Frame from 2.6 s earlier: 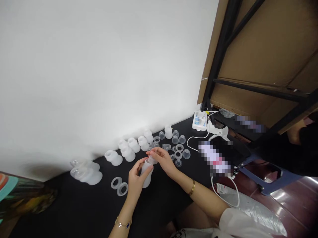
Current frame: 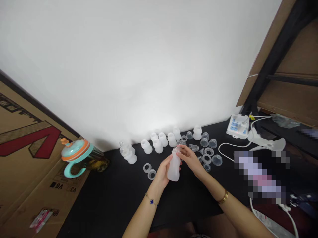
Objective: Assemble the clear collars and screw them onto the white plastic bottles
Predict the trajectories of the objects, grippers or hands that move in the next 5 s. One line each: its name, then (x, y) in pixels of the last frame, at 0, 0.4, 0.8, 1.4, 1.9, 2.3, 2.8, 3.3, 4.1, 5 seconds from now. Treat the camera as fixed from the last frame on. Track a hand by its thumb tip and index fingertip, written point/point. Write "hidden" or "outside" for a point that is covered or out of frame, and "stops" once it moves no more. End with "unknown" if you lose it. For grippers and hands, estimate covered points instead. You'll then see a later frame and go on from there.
left hand: (173, 155)/(176, 155) (181, 162)/(176, 153) (181, 163)/(175, 154) (182, 163)/(176, 153) (181, 162)/(175, 154) (180, 161)/(176, 154) (180, 160)/(177, 154) (180, 160)/(177, 154) (178, 159)/(177, 154) (181, 161)/(175, 153)

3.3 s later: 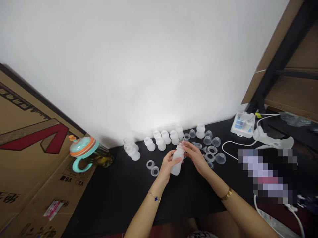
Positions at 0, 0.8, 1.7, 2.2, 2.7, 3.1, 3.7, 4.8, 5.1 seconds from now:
right hand: (183, 146)/(181, 143) (184, 146)/(181, 143) (182, 147)/(181, 144) (182, 147)/(182, 145) (182, 147)/(183, 147) (181, 147)/(185, 149) (186, 143)/(184, 143) stops

